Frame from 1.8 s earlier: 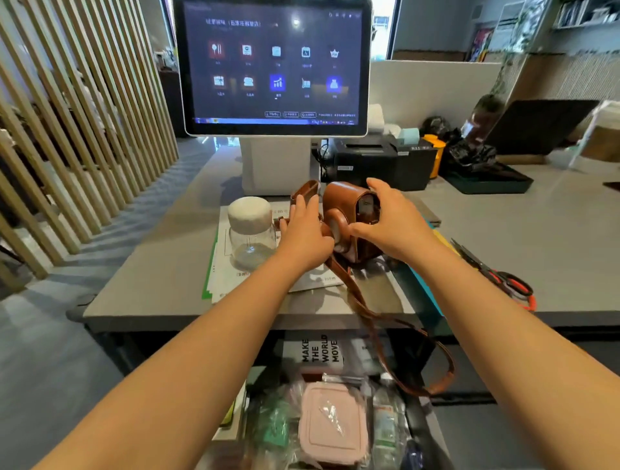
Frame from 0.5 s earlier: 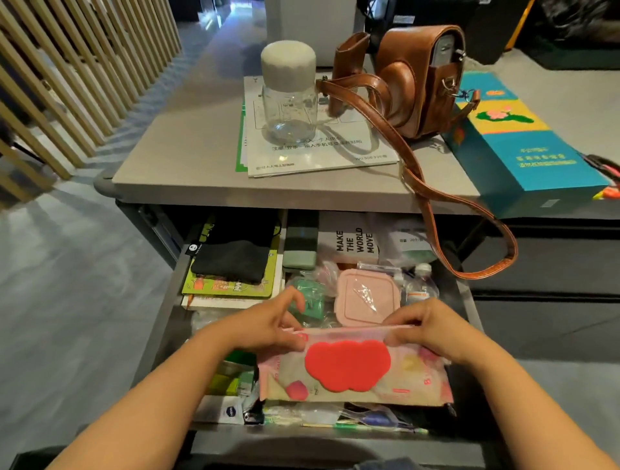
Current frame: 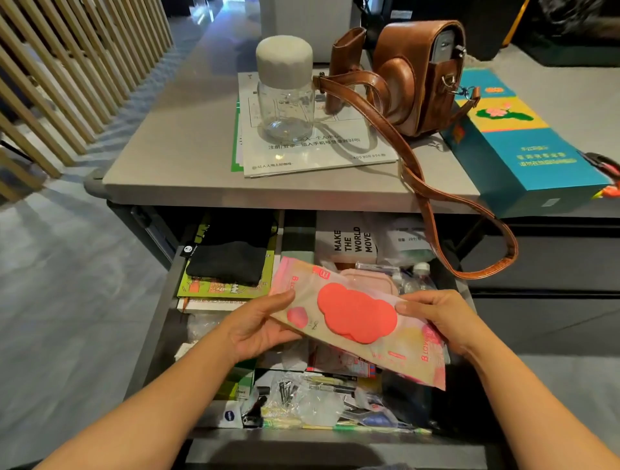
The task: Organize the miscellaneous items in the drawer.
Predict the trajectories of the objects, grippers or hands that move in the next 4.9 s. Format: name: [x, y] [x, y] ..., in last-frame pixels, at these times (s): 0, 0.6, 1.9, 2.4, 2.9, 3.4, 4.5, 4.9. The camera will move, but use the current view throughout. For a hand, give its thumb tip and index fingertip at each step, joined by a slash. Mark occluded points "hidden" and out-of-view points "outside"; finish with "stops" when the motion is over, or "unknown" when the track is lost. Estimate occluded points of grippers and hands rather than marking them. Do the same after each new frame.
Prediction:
pink wet wipes pack with red lid: [356, 320] [359, 275] [355, 270] stops
round hand mirror in clear wrap: [407, 392] [407, 392] [408, 397] [363, 302] [365, 242] [399, 246] hidden hidden
left hand: [298, 299]/[309, 295] [334, 273]/[325, 247] [362, 394]/[366, 352] [340, 286]/[342, 280] [370, 263]/[364, 252] [393, 238]/[385, 248] [384, 261]/[375, 249] [379, 307]/[386, 272]
right hand: [394, 310]/[390, 305] [388, 299]/[383, 275] [387, 373]/[373, 366] [377, 285]/[374, 284] [382, 303]/[379, 303] [406, 270]/[404, 266] [414, 279]/[410, 264] [408, 324]/[396, 320]

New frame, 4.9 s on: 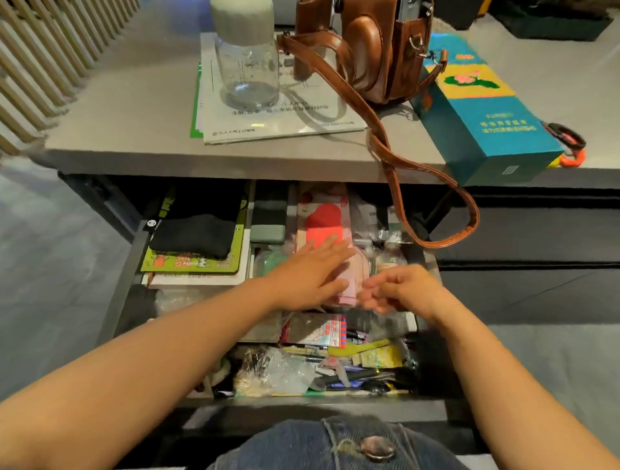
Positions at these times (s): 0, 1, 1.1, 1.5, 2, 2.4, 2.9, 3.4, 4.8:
small red packet with striped edges: [314, 329] [307, 343] [305, 334] [324, 252] [326, 237] [328, 232] stops
green and white carton: [173, 332] [173, 332] [173, 332] [173, 332] [184, 340] [193, 346] [190, 355] [197, 355] [212, 339]
left hand: [347, 278]/[355, 244] [297, 353]/[299, 328] [303, 346]/[301, 333] [325, 252]/[313, 225] [324, 242]/[319, 222] [239, 310]/[247, 310] [172, 378]/[194, 343] [176, 389]/[216, 309] [185, 377]/[215, 312]
right hand: [376, 294]/[365, 290] [322, 342]/[313, 340] [314, 327]/[313, 325] [353, 249]/[350, 223] [334, 266]/[332, 232] [308, 341]/[288, 340] [205, 367]/[190, 347] [222, 340]/[206, 341] [334, 391]/[332, 373]

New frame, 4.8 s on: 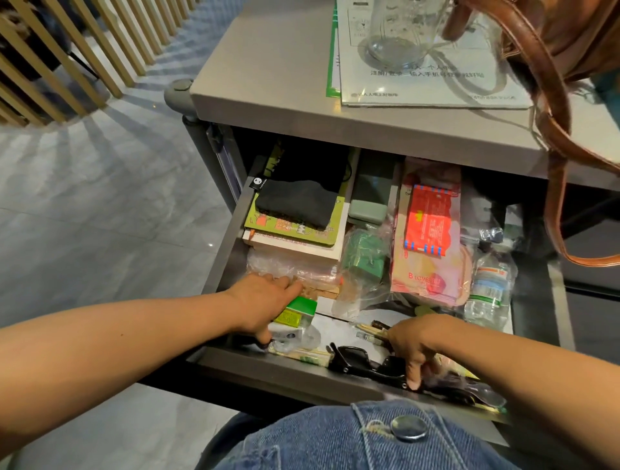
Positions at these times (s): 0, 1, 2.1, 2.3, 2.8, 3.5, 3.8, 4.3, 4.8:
green and white carton: [294, 304] [288, 304] [292, 316] [290, 316] [293, 319] [279, 309] stops
black sunglasses: [366, 364] [396, 373] hidden hidden [397, 373] [415, 376] [411, 366] [300, 289] [295, 291]
left hand: [268, 333]/[299, 279] [261, 333]/[291, 280] [279, 350]/[295, 293] [278, 349]/[294, 292] [306, 327]/[322, 305] [390, 372]/[390, 352] [386, 353]/[385, 345] [280, 272]/[286, 261] [265, 270]/[275, 260]
right hand: [414, 387]/[411, 368] [343, 349]/[328, 349] [344, 355]/[334, 361] [345, 357]/[336, 356] [350, 345]/[331, 351] [453, 391]/[439, 369] [434, 370]/[422, 358] [309, 286]/[299, 274] [312, 299]/[289, 271]

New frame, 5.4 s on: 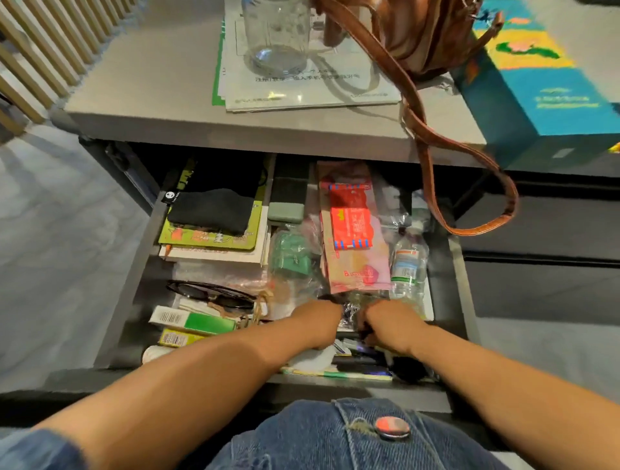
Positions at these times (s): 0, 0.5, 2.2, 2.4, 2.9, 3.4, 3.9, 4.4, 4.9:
pink and translucent ribbon: hidden hidden [382, 344] [379, 339] [357, 311] [314, 155] [317, 91] stops
long black pen: hidden [372, 359] [331, 339] [347, 344] [355, 349] [354, 236] [343, 194] [358, 302] hidden
clear plastic bag of metal clips: [349, 316] [368, 319] [298, 352] [317, 355] [331, 358] [321, 264] [311, 223] [359, 328] [356, 340]
left hand: [319, 325]/[330, 319] [357, 306]/[346, 298] [299, 336]/[305, 329] [318, 341]/[324, 328] [328, 347]/[331, 330] [318, 250]/[324, 241] [310, 211]/[319, 204] [343, 316]/[346, 311] [336, 334]/[341, 320]
right hand: [368, 336]/[362, 324] [419, 358]/[409, 343] [375, 334]/[371, 328] [374, 328]/[372, 329] [369, 303]/[364, 303] [331, 132]/[324, 136] [327, 90]/[345, 89] [385, 306]/[372, 316] [392, 326]/[371, 302]

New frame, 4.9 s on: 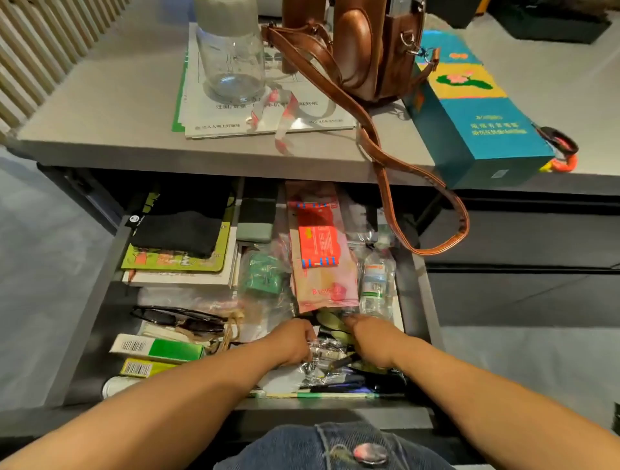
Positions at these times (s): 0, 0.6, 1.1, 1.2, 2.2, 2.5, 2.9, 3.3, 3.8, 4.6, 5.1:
long black pen: hidden hidden hidden hidden hidden hidden hidden hidden [334, 323] [329, 331] [325, 338]
clear plastic bag of metal clips: [326, 359] [337, 371] [332, 373] [332, 373] [332, 373] [332, 373] [332, 373] [332, 373] [332, 373] hidden hidden
yellow-green plastic spoon: [334, 323] [340, 350] [344, 343] [346, 348] [346, 350] [344, 344] [345, 346] [347, 350] [323, 348] stops
wrapped wooden chopsticks: [305, 394] [305, 394] [305, 394] [305, 394] [305, 394] [305, 394] [305, 394] [305, 394] [305, 394] [305, 394] [248, 394]
left hand: [309, 353]/[314, 338] [319, 359]/[330, 332] [272, 344]/[293, 324] [260, 344]/[284, 327] [307, 363]/[320, 352] [293, 363]/[295, 340] [319, 354]/[328, 329] [328, 363]/[346, 328] [326, 358]/[340, 334] [262, 357]/[271, 359] [234, 382]/[235, 389]
right hand: [364, 341]/[344, 319] [374, 354]/[350, 354] [376, 373]/[351, 342] [375, 364]/[352, 337] [373, 342]/[349, 347] [384, 350]/[353, 342] [380, 357]/[363, 345] [383, 374]/[350, 340] [363, 328]/[357, 323] [311, 357]/[295, 362] [315, 384]/[306, 387]

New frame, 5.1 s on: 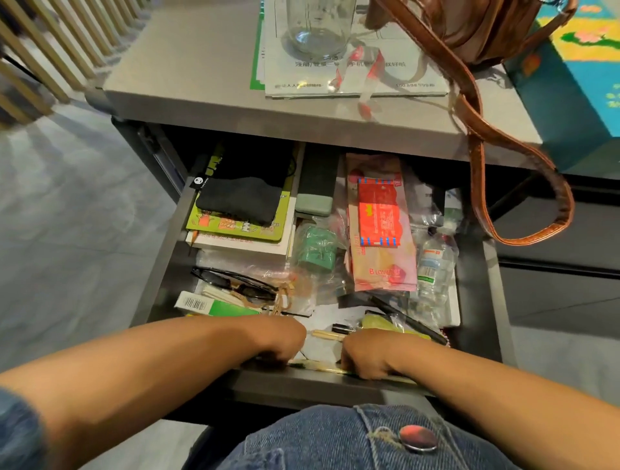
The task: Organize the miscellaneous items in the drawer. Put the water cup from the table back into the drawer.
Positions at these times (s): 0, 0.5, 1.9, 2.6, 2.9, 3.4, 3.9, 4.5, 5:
clear plastic bag of metal clips: hidden hidden hidden [388, 357] [378, 345] stops
wrapped wooden chopsticks: [318, 365] [301, 347] [362, 372] [362, 372] [362, 372] hidden hidden hidden hidden
clear water cup with cream lid: [320, 16] [320, 16] [320, 16] [320, 16] [320, 16] [320, 16] [320, 16] [319, 2] [341, 31]
left hand: [283, 349]/[283, 356] [267, 333]/[275, 332] [362, 331]/[370, 304] [363, 361]/[380, 309] [313, 309]/[307, 290] [254, 291]/[229, 286] [342, 207]/[327, 201] [341, 27]/outside [369, 64]/outside
right hand: [365, 363]/[353, 365] [394, 365]/[379, 365] [413, 350]/[371, 324] [399, 359]/[369, 331] [332, 316]/[313, 300] [253, 290]/[236, 277] [335, 219]/[317, 201] [356, 16]/outside [372, 67]/outside

